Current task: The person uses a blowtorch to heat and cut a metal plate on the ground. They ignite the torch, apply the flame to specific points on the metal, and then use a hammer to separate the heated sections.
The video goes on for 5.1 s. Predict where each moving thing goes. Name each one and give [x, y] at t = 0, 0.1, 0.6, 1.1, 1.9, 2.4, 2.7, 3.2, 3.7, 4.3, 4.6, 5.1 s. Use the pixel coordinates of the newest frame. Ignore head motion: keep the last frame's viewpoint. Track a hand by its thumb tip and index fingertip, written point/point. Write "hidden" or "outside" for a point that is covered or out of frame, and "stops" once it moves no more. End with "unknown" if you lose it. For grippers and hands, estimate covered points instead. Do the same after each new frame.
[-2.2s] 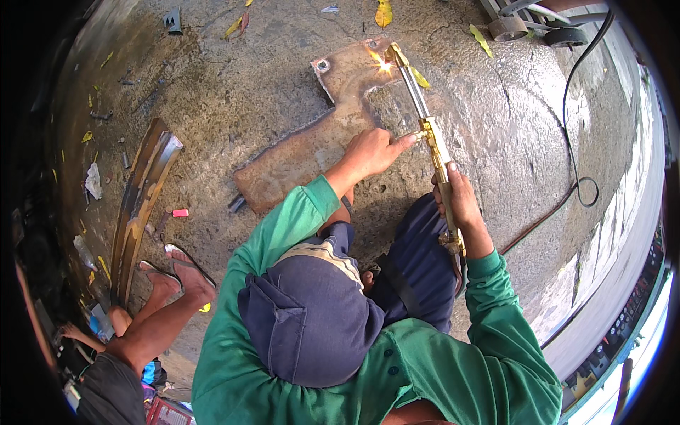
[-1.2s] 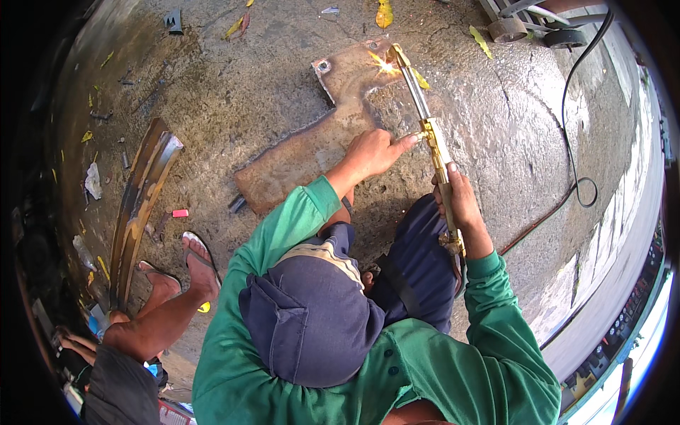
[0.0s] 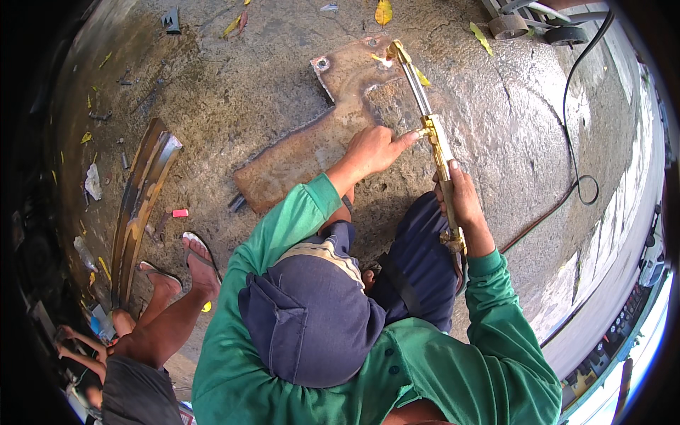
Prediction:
brass cutting torch: [438, 145] [438, 145] [437, 143] [436, 144] [436, 145] [435, 146] [435, 146] [437, 148] [437, 148] [438, 147] [439, 145] [490, 131]
left hand: [418, 138]/[383, 153] [418, 138]/[384, 153] [416, 136]/[383, 152] [414, 137]/[384, 152] [413, 139]/[385, 153] [413, 139]/[384, 155] [414, 141]/[385, 156] [414, 141]/[386, 156] [415, 141]/[386, 155] [416, 139]/[384, 153] [417, 140]/[386, 155] [358, 166]/[349, 166]
right hand: [454, 160]/[435, 182] [454, 159]/[435, 181] [453, 158]/[435, 179] [451, 158]/[433, 181] [451, 160]/[433, 182] [450, 161]/[434, 184] [451, 162]/[434, 184] [452, 163]/[435, 185] [452, 163]/[435, 185] [453, 162]/[435, 184] [455, 162]/[435, 184] [523, 145]/[477, 162]

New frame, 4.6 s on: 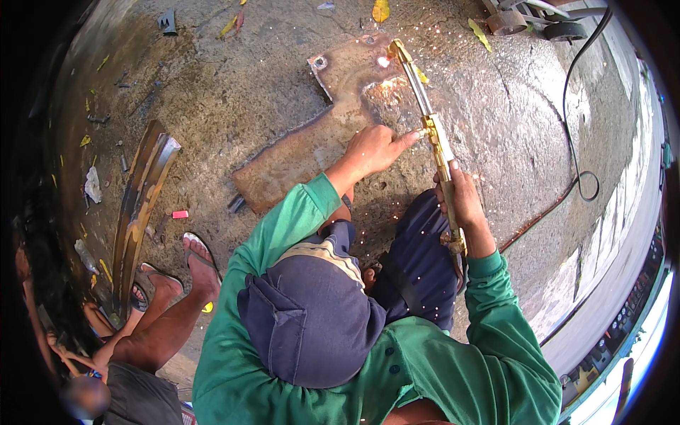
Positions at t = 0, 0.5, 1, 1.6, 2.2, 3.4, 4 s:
brass cutting torch: [439, 143] [491, 129] [467, 97] [480, 118] [480, 131] [469, 163] [462, 172]
left hand: [417, 138]/[386, 154] [358, 165]/[349, 165] [440, 230]/[424, 187] [440, 216]/[424, 201] [441, 254]/[437, 221] [479, 121]/[446, 114] [468, 132]/[458, 118]
right hand: [455, 160]/[436, 182] [524, 142]/[477, 160] [502, 84]/[449, 103] [514, 92]/[459, 103] [514, 110]/[457, 131] [495, 161]/[456, 188] [497, 168]/[453, 193]

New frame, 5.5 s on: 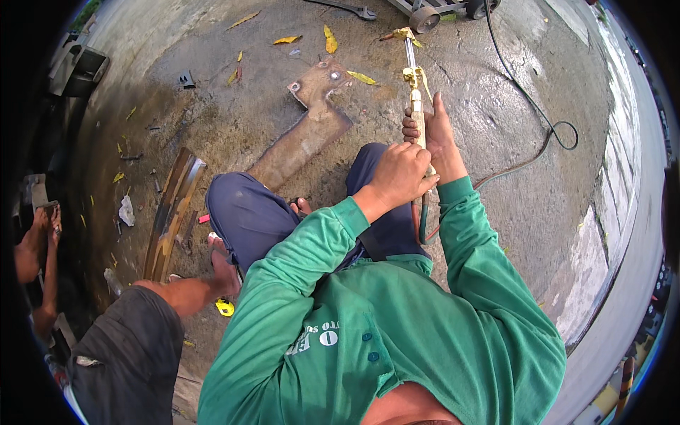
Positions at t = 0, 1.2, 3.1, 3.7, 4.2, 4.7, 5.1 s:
brass cutting torch: [416, 106] [416, 89] [366, 117] [364, 115] [379, 97] [399, 82] [406, 82]
left hand: [435, 181]/[423, 166] [424, 170]/[405, 165] [364, 167]/[363, 181] [362, 161]/[367, 175] [372, 164]/[371, 173] [389, 161]/[386, 163] [399, 154]/[386, 157]
right hand: [441, 93]/[410, 113] [442, 77]/[410, 95] [388, 102]/[364, 125] [384, 100]/[361, 122] [404, 88]/[374, 109] [426, 77]/[392, 97] [433, 80]/[399, 98]

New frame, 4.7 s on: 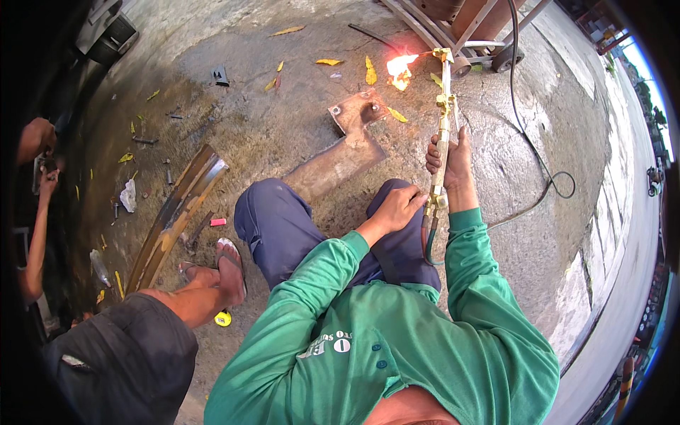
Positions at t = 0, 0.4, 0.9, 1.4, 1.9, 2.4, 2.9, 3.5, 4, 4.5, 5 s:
brass cutting torch: [444, 127] [450, 128] [456, 130] [454, 131] [457, 133] [456, 142] [463, 144] [476, 140] [471, 140] [461, 146] [462, 149]
left hand: [426, 196]/[420, 198] [435, 191]/[419, 192] [434, 202]/[420, 204] [432, 210]/[421, 204] [442, 189]/[429, 183] [470, 118]/[448, 112] [476, 119]/[454, 114] [452, 217]/[450, 205] [445, 210]/[444, 199] [473, 117]/[454, 118] [472, 119]/[454, 114]
right hand: [465, 127]/[436, 140] [471, 130]/[441, 141] [476, 135]/[445, 147] [474, 135]/[444, 147] [477, 138]/[446, 149] [479, 145]/[450, 159] [486, 148]/[454, 159] [496, 145]/[465, 154] [493, 147]/[462, 155] [487, 150]/[454, 162] [487, 149]/[455, 162]

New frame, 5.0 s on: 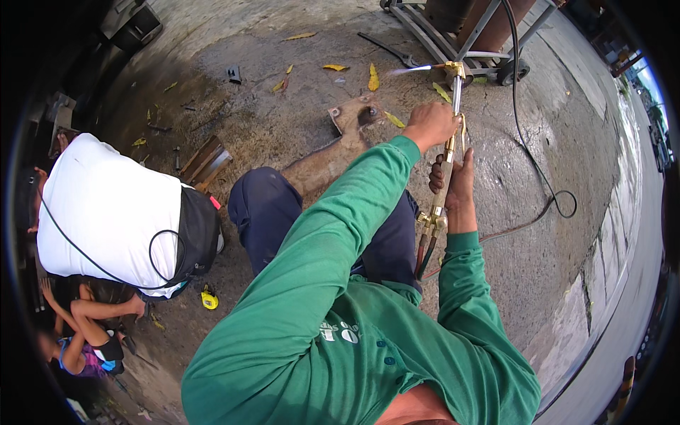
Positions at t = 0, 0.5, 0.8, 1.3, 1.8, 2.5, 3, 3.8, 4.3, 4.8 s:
brass cutting torch: [449, 149] [443, 148] [434, 147] [409, 159] [400, 158] stops
left hand: [460, 119]/[443, 116] [451, 122]/[434, 119] [429, 130]/[417, 124] [390, 153]/[390, 151] [383, 155]/[384, 152] stops
right hand: [474, 149]/[441, 161] [465, 147]/[434, 161] [451, 148]/[426, 165] [420, 163]/[404, 183] [408, 163]/[394, 181] stops

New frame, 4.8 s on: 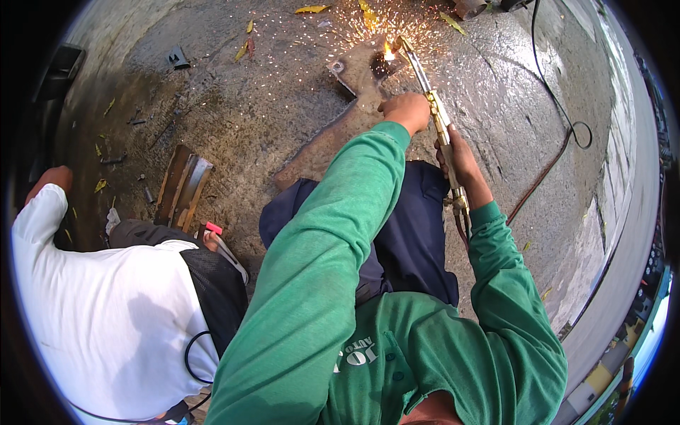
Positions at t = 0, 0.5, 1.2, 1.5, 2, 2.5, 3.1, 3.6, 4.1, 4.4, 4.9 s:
brass cutting torch: [439, 120] [438, 120] [438, 119] [471, 132] [501, 131] [489, 99] [480, 90] [490, 93] [489, 101] [487, 106] [421, 134]
left hand: [416, 119]/[415, 110] [415, 121]/[413, 110] [414, 120]/[411, 111] [444, 141]/[425, 128] [464, 228]/[458, 198] [461, 189]/[451, 179] [456, 189]/[440, 184] [457, 193]/[444, 183] [446, 214]/[443, 189] [446, 201]/[444, 158] [405, 121]/[386, 137]

